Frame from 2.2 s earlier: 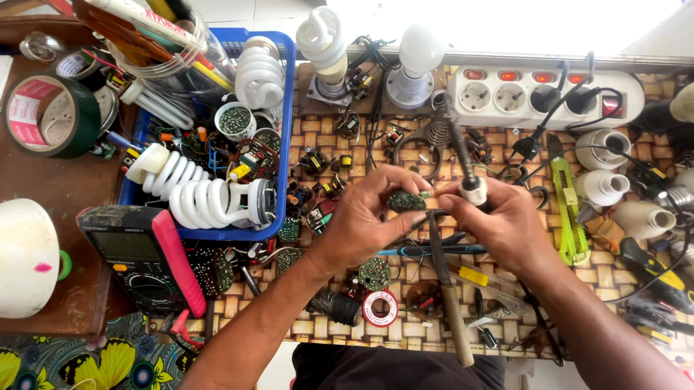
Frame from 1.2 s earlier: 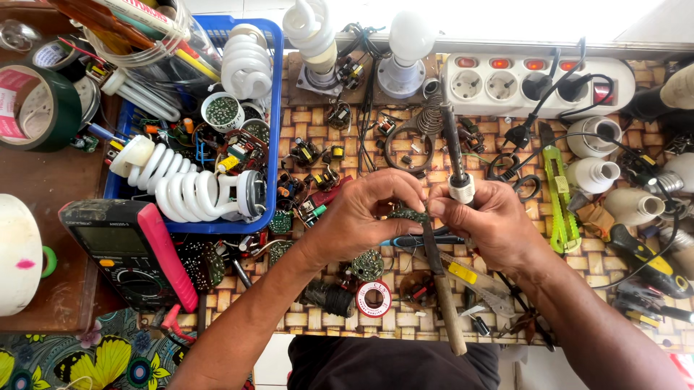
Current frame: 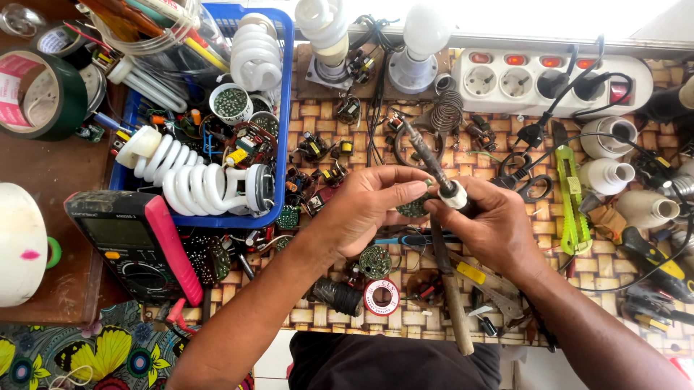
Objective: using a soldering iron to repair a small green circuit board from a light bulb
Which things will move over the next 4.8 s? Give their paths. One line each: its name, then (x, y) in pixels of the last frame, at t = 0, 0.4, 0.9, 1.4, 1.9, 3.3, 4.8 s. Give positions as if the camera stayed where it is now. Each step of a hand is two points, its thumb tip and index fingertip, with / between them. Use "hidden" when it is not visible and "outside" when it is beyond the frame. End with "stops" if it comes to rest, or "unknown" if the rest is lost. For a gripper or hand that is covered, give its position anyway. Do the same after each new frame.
small round green circuit board: (413, 206) (413, 215) (414, 213) (397, 180) (378, 173) (380, 175) (406, 163)
soldering iron: (450, 192) (452, 200) (453, 196) (477, 184) (478, 182) (476, 184) (492, 168)
left hand: (425, 188)/(433, 179) (417, 193)/(424, 189) (418, 194)/(425, 188) (389, 162)/(394, 157) (371, 151)/(373, 151) (374, 156)/(374, 151) (400, 140)/(405, 131)
right hand: (428, 204)/(434, 191) (429, 212)/(432, 200) (431, 210)/(434, 198) (471, 197)/(469, 171) (471, 189)/(475, 168) (465, 189)/(476, 169) (477, 177)/(486, 161)

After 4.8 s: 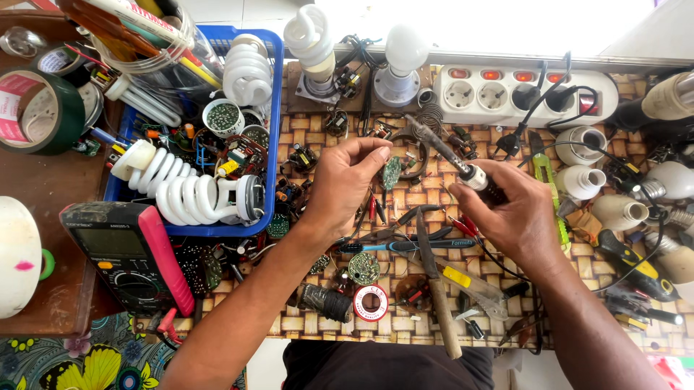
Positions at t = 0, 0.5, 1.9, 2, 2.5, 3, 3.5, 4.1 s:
small round green circuit board: (391, 172) (403, 179) (435, 201) (435, 200) (437, 202) stops
soldering iron: (472, 175) (430, 173) (445, 181) (445, 181) (445, 180) (450, 180) (458, 179) (448, 182)
left hand: (385, 151)/(390, 142) (372, 172)/(388, 155) (421, 216)/(420, 204) (417, 211)/(419, 199) (417, 204)/(413, 192) (410, 204)/(404, 185) (424, 217)/(428, 202) (431, 220)/(424, 209)
right hand: (458, 184)/(466, 169) (402, 202)/(409, 164) (455, 212)/(421, 189) (455, 211)/(421, 190) (461, 197)/(423, 186) (467, 196)/(425, 190) (465, 199)/(436, 186) (463, 200)/(429, 196)

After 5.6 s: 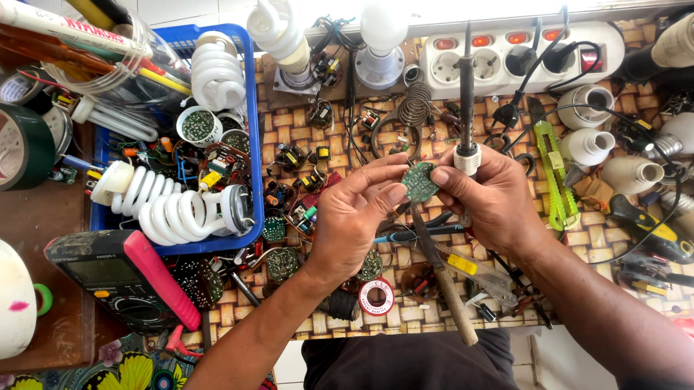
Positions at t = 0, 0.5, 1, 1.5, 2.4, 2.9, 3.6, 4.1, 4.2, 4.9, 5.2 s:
small round green circuit board: (420, 182) (419, 184) (420, 180) (362, 138) (353, 134) (355, 139) stops
soldering iron: (467, 156) (466, 156) (466, 154) (446, 157) (440, 164) stops
left hand: (404, 186)/(405, 166) (402, 189)/(405, 177) (398, 184)/(403, 176) (339, 150)/(339, 139) (327, 146)/(329, 136) (331, 151)/(335, 146) stops
right hand: (437, 174)/(440, 173) (432, 173)/(440, 175) (432, 170)/(438, 171) (450, 169)/(438, 146) (432, 173)/(434, 150) (436, 180)/(440, 158) stops

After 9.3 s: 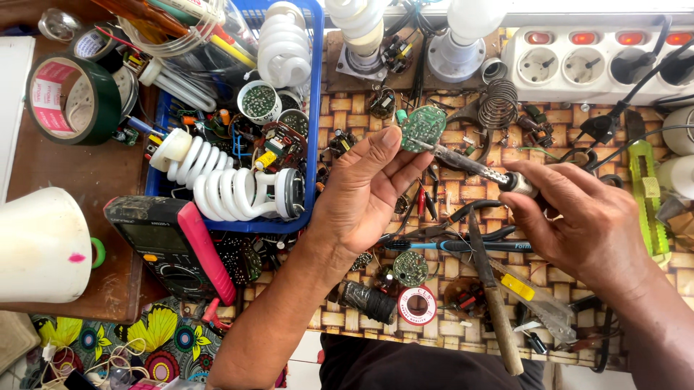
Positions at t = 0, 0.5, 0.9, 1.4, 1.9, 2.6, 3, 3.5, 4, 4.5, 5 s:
small round green circuit board: (423, 128) (424, 129) (425, 129) (424, 133) (426, 137) (428, 140) stops
left hand: (392, 139)/(397, 130) (394, 143)/(395, 134) (393, 143)/(396, 134) (394, 146)/(396, 143) (396, 146)/(400, 144) (401, 144)/(407, 146) (402, 146)/(406, 147) (403, 147)/(411, 145) (402, 147)/(406, 144) (403, 150)/(405, 145) (403, 149)/(398, 138)
right hand: (506, 195)/(509, 162) (510, 194)/(511, 166) (509, 195)/(510, 166) (508, 196)/(510, 165) (508, 198)/(516, 164) (514, 202)/(522, 166) (517, 199)/(525, 161) (515, 196)/(524, 168) (514, 197)/(525, 166) (514, 195)/(522, 166) (507, 199)/(514, 167)

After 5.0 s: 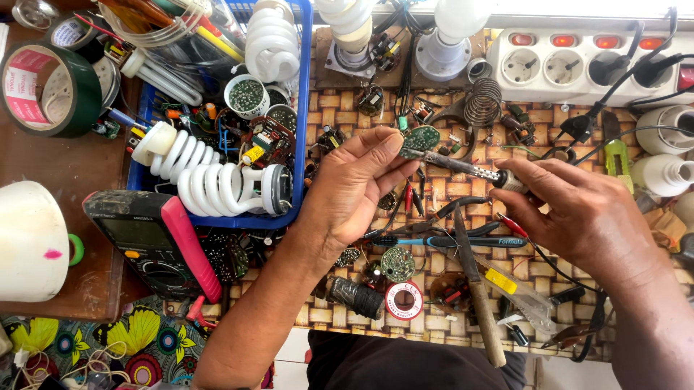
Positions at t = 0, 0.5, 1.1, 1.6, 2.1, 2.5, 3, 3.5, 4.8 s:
small round green circuit board: (419, 142) (421, 133) (418, 143) (418, 147) (412, 150) (410, 150) (412, 151) (412, 151) (409, 156)
left hand: (395, 147)/(390, 137) (393, 141)/(402, 126) (394, 141)/(395, 132) (396, 142)/(398, 134) (390, 140)/(396, 133) (387, 139)/(393, 132) (389, 141)/(397, 132) (390, 140)/(396, 132) (393, 142)/(394, 142)
right hand: (495, 197)/(502, 166) (499, 190)/(501, 161) (503, 191)/(504, 163) (499, 195)/(500, 162) (502, 190)/(504, 156) (510, 182)/(506, 155) (505, 182)/(512, 165) (512, 175)/(515, 168) (506, 192)/(514, 178)

